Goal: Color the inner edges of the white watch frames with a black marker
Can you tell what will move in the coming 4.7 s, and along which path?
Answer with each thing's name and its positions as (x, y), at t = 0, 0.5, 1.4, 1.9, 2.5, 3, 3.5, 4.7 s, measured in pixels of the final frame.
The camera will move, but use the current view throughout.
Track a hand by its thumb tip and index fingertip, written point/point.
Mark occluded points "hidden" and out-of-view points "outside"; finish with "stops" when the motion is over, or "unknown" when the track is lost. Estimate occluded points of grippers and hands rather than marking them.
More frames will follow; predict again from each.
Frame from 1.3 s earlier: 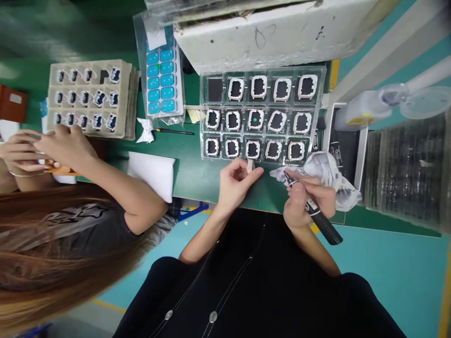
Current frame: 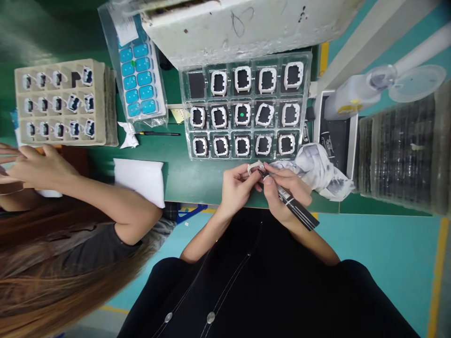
black marker: (290, 202) (289, 202) (287, 201) (291, 202) (292, 202) (288, 200) (289, 201) (307, 205)
white watch frame: (255, 170) (258, 170) (257, 170) (257, 172) (256, 172) (257, 171) (257, 171) (199, 80)
left hand: (269, 169)/(267, 173) (268, 169)/(264, 175) (265, 170)/(259, 181) (268, 172)/(261, 181) (269, 171)/(266, 173) (268, 171)/(260, 179) (269, 171)/(259, 182) (199, 80)/(195, 86)
right hand: (264, 178)/(266, 179) (263, 177)/(265, 178) (264, 175)/(264, 178) (265, 177)/(265, 181) (265, 177)/(266, 179) (264, 176)/(265, 181) (265, 176)/(265, 179) (281, 178)/(285, 183)

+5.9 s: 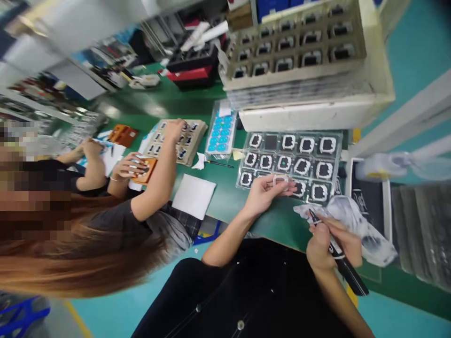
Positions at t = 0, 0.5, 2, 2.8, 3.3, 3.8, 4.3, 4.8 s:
black marker: (340, 256) (326, 243) (323, 243) (323, 242) (330, 244) (339, 250) (340, 254) (341, 255)
white watch frame: (280, 181) (297, 206) (296, 208) (296, 208) (297, 208) (297, 206) (274, 149) (269, 143)
left hand: (291, 183)/(290, 181) (310, 209)/(305, 210) (303, 210)/(297, 219) (304, 211)/(298, 219) (310, 209)/(300, 214) (309, 206)/(303, 209) (276, 152)/(272, 148) (268, 139)/(264, 148)
right hand: (313, 223)/(322, 228) (303, 215)/(305, 216) (302, 213)/(303, 215) (303, 213)/(304, 217) (306, 214)/(308, 218) (313, 221)/(323, 224) (316, 223)/(325, 225) (317, 223)/(325, 226)

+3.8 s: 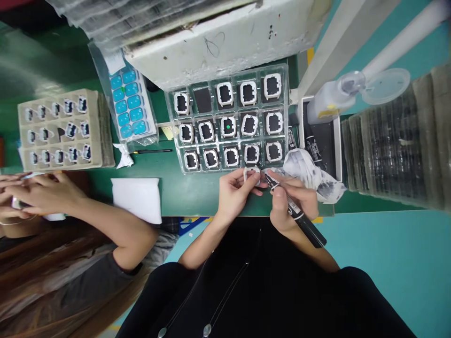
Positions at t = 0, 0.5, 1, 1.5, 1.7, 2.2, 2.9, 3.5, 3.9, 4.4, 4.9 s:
black marker: (297, 213) (299, 216) (299, 217) (297, 216) (296, 215) (296, 215) (298, 219) (285, 211) (281, 208) stops
white watch frame: (252, 176) (205, 106) (201, 97) (205, 99) (204, 99) (202, 99) stops
white watch frame: (225, 94) (225, 94) (225, 94) (225, 94) (225, 94) (226, 93) (222, 164) (249, 176) stops
left hand: (264, 173)/(261, 175) (213, 109)/(205, 105) (199, 91)/(199, 107) (207, 100)/(207, 104) (206, 98)/(210, 98) (222, 95)/(219, 98) (230, 162)/(225, 161) (261, 175)/(258, 174) (262, 176)/(259, 177) (262, 177)/(260, 178) (260, 176)/(259, 180)
right hand: (271, 189)/(280, 189) (273, 189)/(282, 190) (275, 190)/(281, 192) (272, 191)/(280, 192) (271, 190)/(279, 191) (272, 191)/(278, 192) (273, 194)/(279, 194) (261, 186)/(263, 187) (257, 185)/(256, 185) (258, 184)/(257, 185) (257, 181)/(257, 184)

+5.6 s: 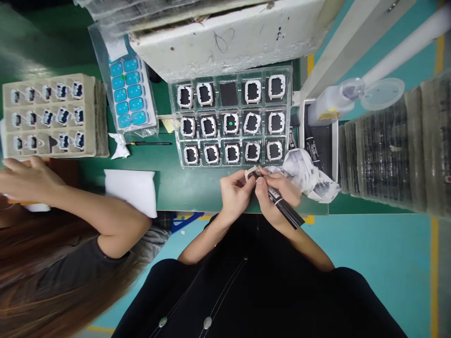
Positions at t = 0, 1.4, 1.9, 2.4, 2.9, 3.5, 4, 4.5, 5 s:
black marker: (280, 203) (293, 204) (293, 205) (295, 204) (298, 208) (286, 202) (283, 200) (282, 199) (279, 200)
white watch frame: (252, 175) (228, 94) stops
white watch frame: (253, 91) (253, 91) (252, 91) (235, 103) (245, 170) (253, 171) stops
left hand: (261, 174)/(256, 183) (229, 91)/(215, 72) (258, 95)/(243, 91) (251, 100)/(234, 102) (258, 170)/(257, 167) (266, 173)/(261, 174) (267, 171)/(260, 176) (264, 171)/(257, 179) (262, 171)/(258, 178)
right hand: (258, 178)/(258, 183) (270, 180)/(275, 185) (271, 180)/(275, 185) (271, 181)/(276, 184) (274, 184)/(282, 187) (262, 180)/(265, 181) (261, 179)/(260, 179) stops

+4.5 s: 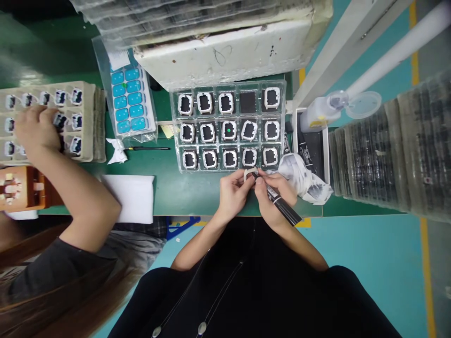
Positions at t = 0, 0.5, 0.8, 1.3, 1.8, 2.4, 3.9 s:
black marker: (278, 201) (275, 201) (274, 202) (274, 202) (276, 202) (282, 202) (291, 211)
white watch frame: (251, 176) (251, 175) (250, 176) (249, 176) (248, 177) (250, 176) (251, 100)
left hand: (260, 175)/(254, 182) (259, 175)/(255, 182) (260, 175)/(254, 182) (260, 177)/(253, 182) (263, 179)/(254, 181) (264, 177)/(256, 177) (254, 99)/(246, 104)
right hand: (258, 179)/(258, 183) (258, 179)/(256, 183) (256, 180)/(255, 183) (257, 180)/(255, 186) (256, 181)/(258, 185) (260, 182)/(262, 184) (272, 186)/(275, 191)

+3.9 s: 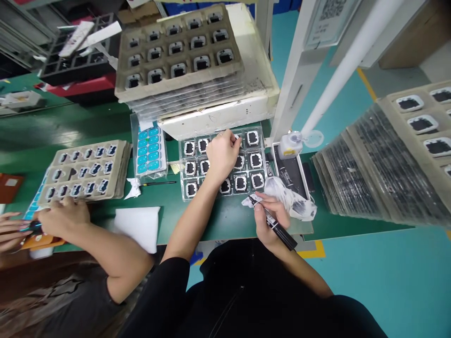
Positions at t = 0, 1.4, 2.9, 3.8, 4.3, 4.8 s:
black marker: (274, 225) (273, 226) (264, 220) (262, 220) (263, 218) (266, 218)
white watch frame: (252, 138) (233, 190) (242, 197) (243, 198) (243, 198) (242, 178)
left hand: (239, 140)/(233, 144) (240, 190)/(239, 188) (252, 197)/(247, 200) stops
right hand: (256, 205)/(259, 208) (256, 207)/(259, 209) (247, 201)/(246, 203) (247, 200)/(245, 202) (247, 200)/(246, 202) (248, 201)/(249, 204)

